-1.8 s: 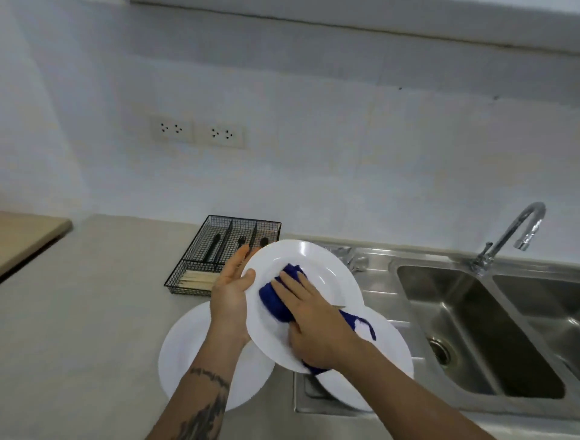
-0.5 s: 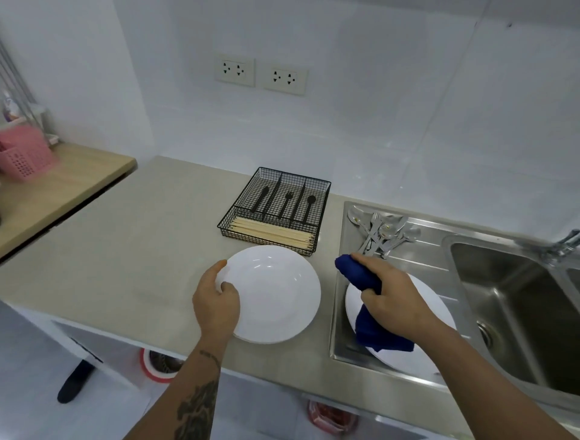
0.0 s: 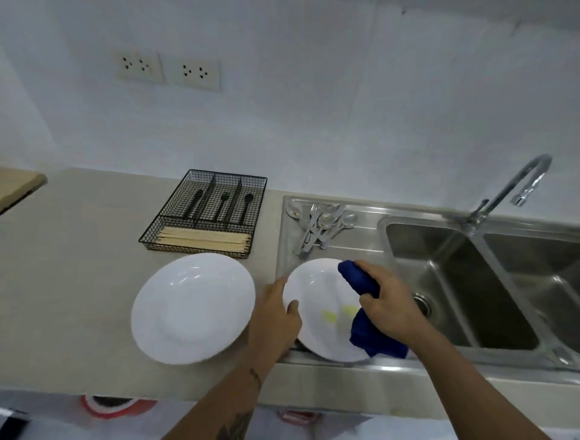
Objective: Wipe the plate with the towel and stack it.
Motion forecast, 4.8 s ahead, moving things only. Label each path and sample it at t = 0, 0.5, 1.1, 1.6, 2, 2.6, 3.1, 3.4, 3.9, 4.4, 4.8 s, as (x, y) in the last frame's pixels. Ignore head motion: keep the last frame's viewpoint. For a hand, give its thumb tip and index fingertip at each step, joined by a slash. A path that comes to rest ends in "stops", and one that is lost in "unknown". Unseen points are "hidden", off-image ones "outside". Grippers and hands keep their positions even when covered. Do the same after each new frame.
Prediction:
blue towel: (368, 313) (396, 318) (389, 319) (383, 319) (382, 324) (368, 292) (370, 259) (337, 242) (347, 210) (389, 235) (391, 228)
white plate: (333, 309) (342, 309) (344, 310) (340, 305) (339, 303) (344, 278) (356, 249) (366, 255) (365, 244) (351, 243) (362, 228)
left hand: (295, 299)/(288, 275) (296, 304)/(291, 279) (298, 291)/(291, 273) (303, 285)/(296, 259) (299, 280)/(303, 259) (304, 253)/(304, 230) (317, 225)/(319, 202) (321, 225)/(321, 202) (320, 208)/(321, 185) (321, 187)/(327, 162) (324, 187)/(324, 157)
right hand: (367, 297)/(349, 262) (391, 301)/(370, 273) (387, 303)/(371, 272) (385, 307)/(371, 276) (385, 309)/(374, 280) (374, 276)/(376, 243) (370, 262)/(375, 223) (336, 257)/(334, 210) (345, 218)/(343, 169) (382, 217)/(386, 168) (385, 232)/(399, 189)

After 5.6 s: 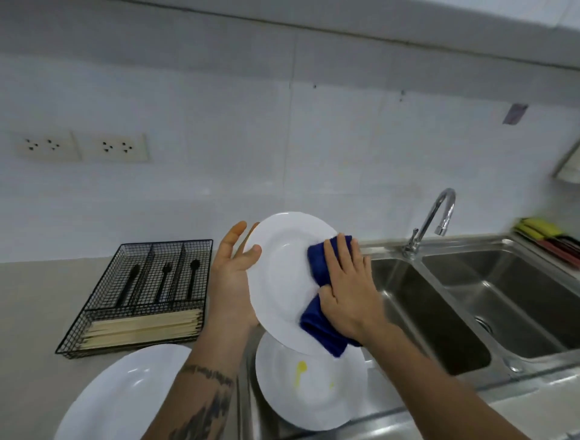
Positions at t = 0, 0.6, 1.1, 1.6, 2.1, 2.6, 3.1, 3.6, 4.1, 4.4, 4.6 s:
blue towel: (324, 298) (321, 308) (312, 295) (372, 260) (332, 247) (328, 250) (357, 281) (325, 300) (351, 287) (346, 290) (315, 293)
white plate: (304, 283) (301, 278) (279, 265) (310, 257) (336, 286) (332, 289) (314, 277) (324, 277) (311, 273) (313, 260) (321, 266)
left hand: (260, 248)/(248, 224) (259, 247)/(245, 227) (235, 249)/(219, 234) (250, 233)/(255, 199) (296, 244)/(302, 213) (285, 244)/(288, 214) (268, 250)/(268, 219) (275, 252)/(275, 221) (262, 245)/(261, 212) (267, 237)/(258, 200) (279, 244)/(272, 212)
right hand: (329, 284)/(332, 241) (319, 284)/(316, 249) (326, 303)/(308, 279) (365, 240)/(365, 213) (339, 264)/(329, 214) (331, 262)/(322, 213) (363, 263)/(356, 231) (323, 314)/(332, 256) (359, 260)/(350, 228) (358, 267)/(361, 227) (316, 297)/(320, 245)

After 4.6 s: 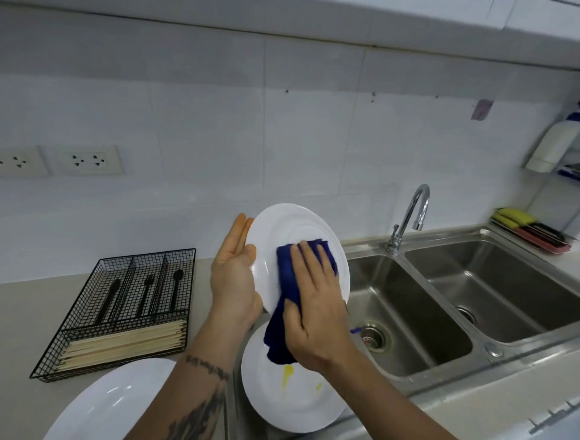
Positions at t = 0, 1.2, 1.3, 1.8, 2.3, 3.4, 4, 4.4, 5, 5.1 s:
blue towel: (290, 295) (283, 290) (275, 287) (288, 270) (316, 260) (242, 388) (210, 407) (223, 403) (314, 360) (327, 362)
white plate: (296, 268) (288, 261) (294, 265) (286, 275) (269, 262) (160, 404) outside (130, 435) outside outside
left hand: (253, 249)/(245, 217) (246, 241)/(232, 214) (252, 244)/(241, 216) (242, 247)/(233, 212) (209, 243)/(205, 212) (62, 416)/(49, 376) outside outside (233, 367)/(227, 343) (253, 373)/(239, 348)
right hand: (291, 298)/(293, 247) (285, 295)/(285, 245) (274, 282)/(263, 239) (282, 234)/(267, 203) (324, 225)/(314, 199) (238, 357)/(204, 340) (210, 364)/(175, 353) (226, 362)/(193, 346) (318, 326)/(295, 307) (330, 328)/(306, 309)

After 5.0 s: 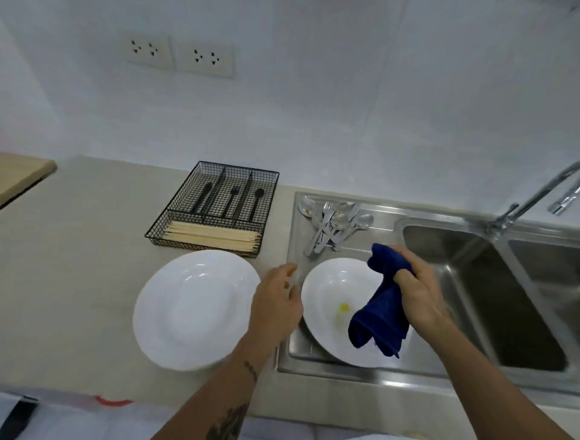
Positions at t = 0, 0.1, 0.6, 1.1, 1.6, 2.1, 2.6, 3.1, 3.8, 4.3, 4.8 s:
blue towel: (381, 307) (394, 313) (406, 331) (398, 322) (365, 313) (358, 303) (329, 283) (365, 276) (368, 324) (349, 272) (337, 258)
white plate: (353, 312) (353, 312) (363, 309) (359, 304) (362, 282) (341, 281) (349, 269) (342, 279) (358, 266) (377, 255) (385, 258)
left hand: (296, 285)/(295, 263) (311, 297)/(304, 272) (309, 301)/(316, 269) (307, 282)/(304, 255) (305, 251)/(309, 220) (294, 245)/(302, 216) (299, 234)/(307, 206) (301, 221)/(311, 204) (320, 219)/(331, 190) (329, 208)/(335, 187) (331, 200)/(339, 178)
right hand: (396, 277)/(374, 250) (407, 283)/(385, 257) (414, 304)/(394, 280) (406, 295)/(388, 273) (365, 290)/(361, 260) (357, 289)/(370, 252) (327, 261)/(327, 219) (369, 248)/(382, 202) (377, 306)/(382, 257) (364, 253)/(364, 230) (328, 244)/(343, 194)

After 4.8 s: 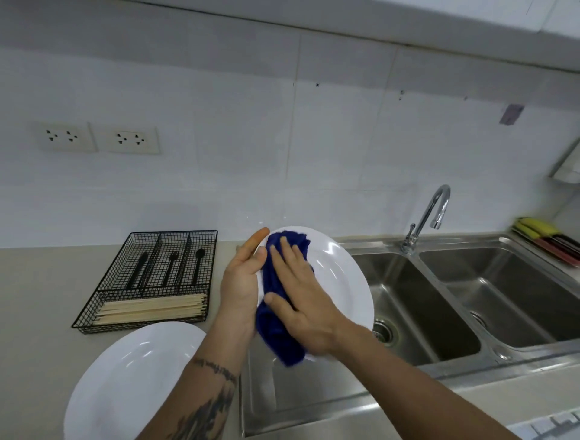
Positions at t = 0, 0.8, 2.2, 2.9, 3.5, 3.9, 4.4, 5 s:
blue towel: (279, 301) (300, 323) (302, 248) (359, 277) (354, 282) (365, 258) (312, 255) (337, 247)
white plate: (314, 292) (280, 266) (296, 288) (322, 310) (303, 258) (316, 254) (322, 259) (315, 273)
left hand: (266, 252)/(270, 232) (240, 240)/(234, 217) (260, 242)/(261, 216) (279, 253)/(288, 230) (259, 236)/(255, 209) (270, 233)/(265, 202) (292, 241)/(288, 206) (291, 243)/(292, 209)
right hand: (269, 290)/(275, 245) (294, 323)/(291, 274) (310, 264)/(294, 221) (350, 266)/(336, 231) (357, 281)/(363, 240) (373, 252)/(374, 215) (319, 265)/(309, 221) (343, 235)/(334, 198)

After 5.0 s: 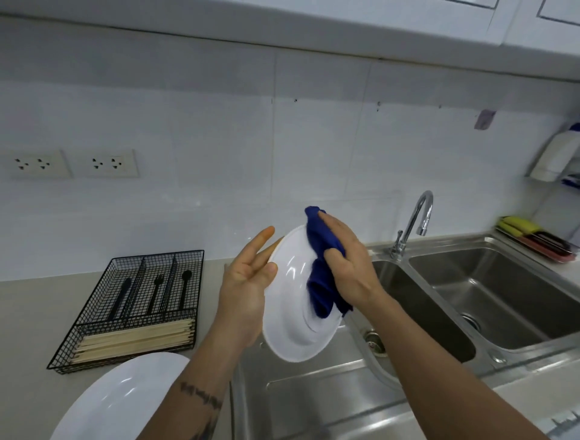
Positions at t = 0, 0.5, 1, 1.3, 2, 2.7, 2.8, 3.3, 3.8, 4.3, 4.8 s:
blue towel: (324, 265) (329, 286) (328, 331) (310, 319) (235, 366) (236, 386) (237, 388) (250, 401) (273, 387) (284, 383) (284, 383)
white plate: (304, 292) (278, 267) (268, 302) (290, 323) (158, 388) (126, 437) (123, 436) (136, 431) stops
left hand: (275, 266)/(274, 230) (225, 252)/(229, 231) (223, 287)/(206, 259) (252, 292)/(244, 267) (86, 386)/(73, 363) outside/(31, 439) outside/(29, 439) outside outside outside/(45, 431) outside/(57, 430)
right hand: (329, 253)/(317, 215) (337, 280)/(324, 254) (339, 331)/(310, 313) (309, 315)/(294, 285) (255, 357)/(218, 343) (250, 365)/(218, 354) (251, 365)/(219, 355) (262, 377)/(231, 365) (281, 377)/(270, 353) (199, 378)/(202, 346) (181, 383)/(184, 353)

